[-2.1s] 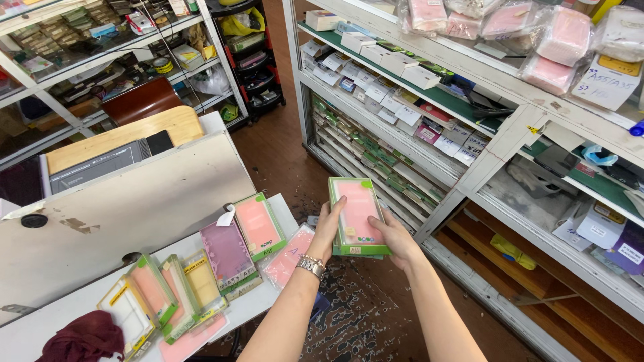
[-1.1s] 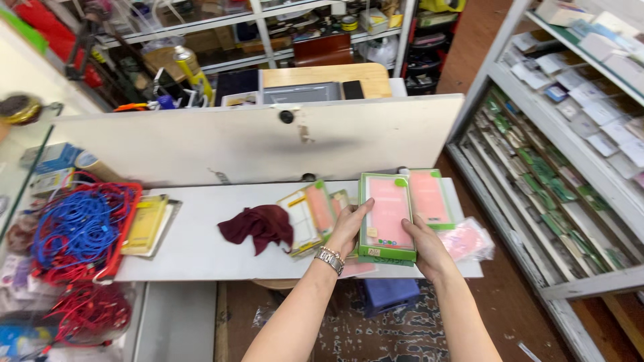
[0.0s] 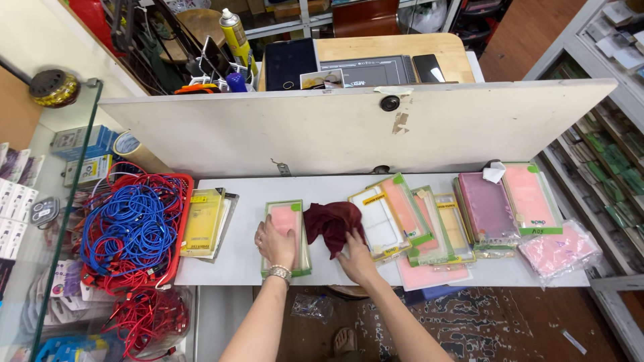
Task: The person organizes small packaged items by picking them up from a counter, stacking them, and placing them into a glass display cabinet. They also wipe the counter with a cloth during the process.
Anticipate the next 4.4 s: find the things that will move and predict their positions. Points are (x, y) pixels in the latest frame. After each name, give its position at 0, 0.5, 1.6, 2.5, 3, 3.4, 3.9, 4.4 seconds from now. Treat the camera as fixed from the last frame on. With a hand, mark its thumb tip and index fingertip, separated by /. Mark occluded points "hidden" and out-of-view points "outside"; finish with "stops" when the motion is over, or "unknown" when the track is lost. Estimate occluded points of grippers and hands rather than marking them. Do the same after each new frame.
left hand: (292, 232)/(269, 217) (367, 240)/(371, 245) (363, 224)/(360, 229) outside outside outside outside outside
right hand: (335, 253)/(345, 229) (403, 234)/(407, 227) (467, 222)/(463, 212) outside outside outside outside outside

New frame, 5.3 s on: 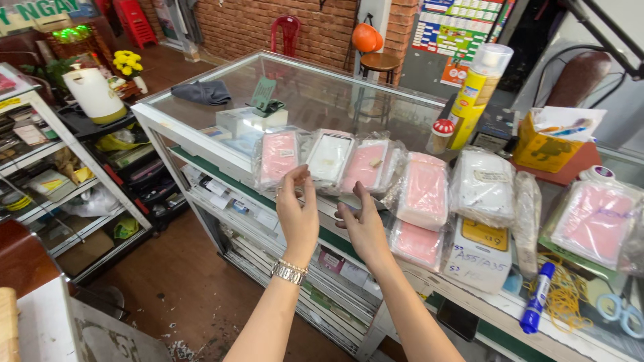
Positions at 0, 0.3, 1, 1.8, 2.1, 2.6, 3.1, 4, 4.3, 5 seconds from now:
plastic bag of white phone cases with label: (483, 185) (483, 185) (464, 182) (431, 177) (322, 264) outside outside hidden outside hidden
left hand: (311, 180)/(306, 170) (381, 197)/(385, 193) (468, 185)/(440, 169) (415, 193)/(393, 157) (310, 283)/(287, 240) outside outside unknown
right hand: (342, 204)/(361, 182) (389, 228)/(382, 215) (485, 235)/(512, 210) (500, 224)/(508, 198) (350, 280)/(348, 245) outside outside outside unknown

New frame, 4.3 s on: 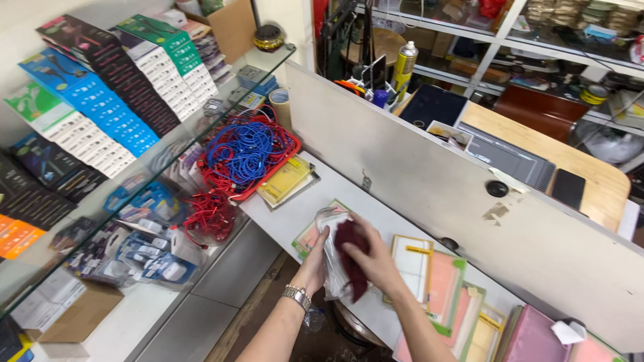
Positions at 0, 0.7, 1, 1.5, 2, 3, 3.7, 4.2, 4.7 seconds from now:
maroon cloth: (352, 256) (375, 242) (364, 259) stops
plastic bag of white phone cases with label: (335, 253) (350, 198) (360, 201) (354, 227) (362, 232) (349, 237) (356, 259) (360, 261) (346, 277)
left hand: (325, 230)/(342, 231) (337, 176)/(349, 180) (353, 175)/(369, 185) (365, 197)/(377, 210) (371, 212)/(375, 214) (365, 213)/(366, 204) (381, 229)/(395, 225) (377, 262)/(388, 250) (371, 264)/(370, 279)
right hand: (349, 249)/(356, 219) (370, 251)/(388, 232) (388, 214)/(386, 208) (408, 217)/(390, 216) (414, 219)/(427, 209) (372, 224)/(379, 212) (394, 261)/(385, 259) (402, 266)/(408, 257) (395, 278)/(393, 273)

